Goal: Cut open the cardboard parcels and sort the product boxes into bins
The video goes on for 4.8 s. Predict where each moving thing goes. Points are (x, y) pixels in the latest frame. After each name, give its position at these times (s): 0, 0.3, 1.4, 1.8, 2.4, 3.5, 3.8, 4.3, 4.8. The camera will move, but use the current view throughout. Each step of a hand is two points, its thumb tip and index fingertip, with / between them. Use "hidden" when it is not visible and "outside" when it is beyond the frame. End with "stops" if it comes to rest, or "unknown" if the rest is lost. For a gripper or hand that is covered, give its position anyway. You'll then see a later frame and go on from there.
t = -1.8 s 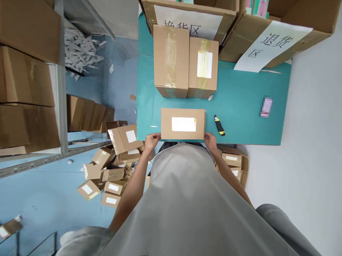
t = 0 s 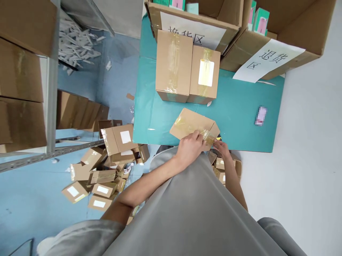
small taped cardboard parcel: (195, 129) (190, 128) (178, 131) (178, 131) (181, 130) (191, 123) stops
large taped cardboard parcel: (174, 64) (174, 64) (172, 68) (198, 76) (204, 71) stops
taped cardboard parcel with white label: (205, 74) (205, 74) (205, 75) (227, 84) (232, 77) stops
yellow and black utility knife: (219, 138) (219, 138) (219, 138) (219, 138) (218, 130) (191, 125) (181, 124) (176, 124) (174, 124)
left hand: (203, 141)/(201, 141) (175, 128)/(175, 123) (166, 87)/(160, 83) (191, 92)/(184, 85) (176, 105)/(167, 96) (174, 127)/(173, 113) (174, 126)/(175, 116) stops
right hand: (213, 139)/(212, 142) (210, 132)/(209, 136) (203, 93)/(207, 90) (223, 99)/(222, 99) (213, 124)/(218, 120) unknown

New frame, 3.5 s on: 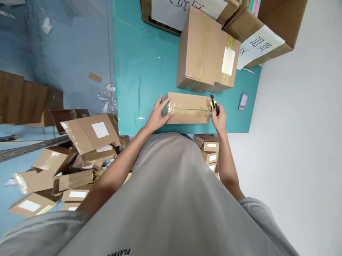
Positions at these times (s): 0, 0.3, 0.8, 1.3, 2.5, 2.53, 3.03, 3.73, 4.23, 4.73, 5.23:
small taped cardboard parcel: (189, 109) (189, 109) (190, 110) (188, 109) (175, 107) (175, 107) (181, 103) (186, 107) (187, 108) stops
yellow and black utility knife: (192, 111) (184, 109) (179, 110) (178, 109) (216, 115) (214, 116) (215, 115) (212, 109) (178, 119) (173, 118) (173, 123)
left hand: (175, 113)/(169, 98) (173, 113)/(172, 102) (172, 114)/(172, 102) (172, 113)/(171, 102) (157, 106)/(153, 98) (156, 106)/(152, 98) (154, 103)/(148, 95) (169, 96)/(169, 89) (174, 99)/(175, 90) stops

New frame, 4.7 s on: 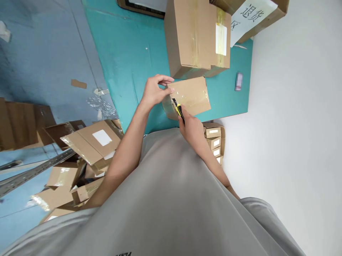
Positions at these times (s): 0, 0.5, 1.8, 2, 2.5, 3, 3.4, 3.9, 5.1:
yellow and black utility knife: (178, 110) (179, 115) (214, 94) (212, 95) (212, 95) (213, 96) (216, 98) (212, 107) (211, 100)
left hand: (173, 91)/(173, 81) (174, 93)/(172, 82) (185, 119)/(178, 111) (188, 121)/(178, 107) (189, 123)/(175, 108) (190, 121)/(177, 108) (187, 111)/(176, 98) (208, 103)/(204, 93) (207, 100)/(203, 92)
right hand: (181, 117)/(181, 104) (185, 123)/(182, 110) (215, 99)/(216, 90) (212, 100)/(211, 91) (213, 100)/(212, 90) (215, 101)/(214, 90) (215, 102)/(216, 94) (213, 110)/(212, 101) (212, 110)/(212, 95)

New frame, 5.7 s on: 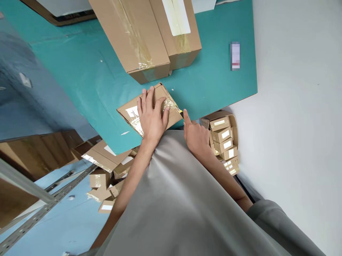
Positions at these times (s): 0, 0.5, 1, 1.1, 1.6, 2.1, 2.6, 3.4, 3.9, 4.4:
small taped cardboard parcel: (150, 110) (148, 110) (149, 110) (150, 110) (150, 110) (144, 114) (134, 128) (159, 112) stops
yellow and black utility knife: (182, 114) (175, 106) (183, 115) (184, 117) (179, 109) (190, 115) (167, 108) (179, 97) (149, 118) (145, 118)
left hand: (172, 108)/(166, 96) (170, 107)/(166, 96) (171, 108)/(166, 95) (172, 108)/(166, 95) (171, 108)/(166, 96) (163, 115)/(155, 99) (113, 147)/(106, 131) (146, 127)/(132, 112) (146, 124)/(138, 111) (145, 124)/(138, 112)
right hand: (186, 125)/(185, 108) (178, 119)/(177, 98) (185, 127)/(186, 110) (188, 129)/(187, 112) (183, 120)/(182, 102) (190, 120)/(190, 108) (162, 105)/(167, 110) (176, 103)/(177, 98) (151, 121)/(151, 114) (149, 117)/(149, 114)

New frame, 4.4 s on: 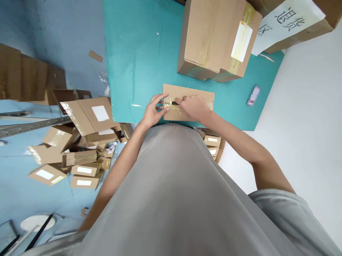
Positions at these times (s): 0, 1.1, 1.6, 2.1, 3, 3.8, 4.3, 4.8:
small taped cardboard parcel: (188, 103) (177, 105) (171, 104) (192, 102) (193, 104) (194, 107) (197, 106) (198, 107)
yellow and black utility knife: (175, 104) (221, 111) (206, 110) (221, 103) (181, 116) (180, 120) (182, 121) (223, 106)
left hand: (171, 109)/(168, 95) (158, 107)/(150, 93) (144, 104)/(131, 92) (172, 105)/(169, 93) (178, 95)/(181, 89) (181, 96)/(181, 90) (183, 95)/(180, 89) (187, 132)/(181, 104)
right hand: (181, 105)/(178, 102) (216, 110)/(214, 112) (199, 109)/(199, 111) (214, 107)/(214, 108) (181, 124)/(184, 111) (181, 130)/(184, 117) (186, 134)/(183, 118) (221, 111)/(226, 100)

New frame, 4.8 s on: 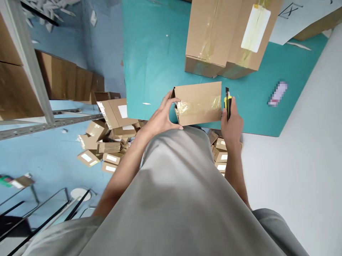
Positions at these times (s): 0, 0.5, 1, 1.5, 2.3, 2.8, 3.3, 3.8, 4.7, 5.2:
small taped cardboard parcel: (198, 104) (197, 102) (199, 99) (196, 99) (196, 98) (198, 98) (200, 98) (200, 96) (199, 97) (198, 100)
yellow and black utility knife: (228, 104) (224, 102) (223, 106) (225, 115) (222, 108) (221, 114) (222, 117) (222, 113) stops
left hand: (184, 130)/(180, 101) (184, 127)/(175, 109) (183, 120)/(172, 91) (213, 116)/(223, 99) (212, 114)/(220, 100) (212, 112)/(218, 99) (211, 114)/(218, 100) (211, 113)/(219, 99) (211, 114)/(216, 100) (210, 115)/(214, 104)
right hand: (225, 109)/(233, 97) (221, 108)/(228, 96) (220, 112)/(228, 101) (222, 119)/(227, 108) (220, 119)/(227, 103) (218, 126)/(225, 112) (222, 127)/(227, 111) (220, 125)/(225, 109) (221, 125)/(224, 111) (217, 127)/(225, 110)

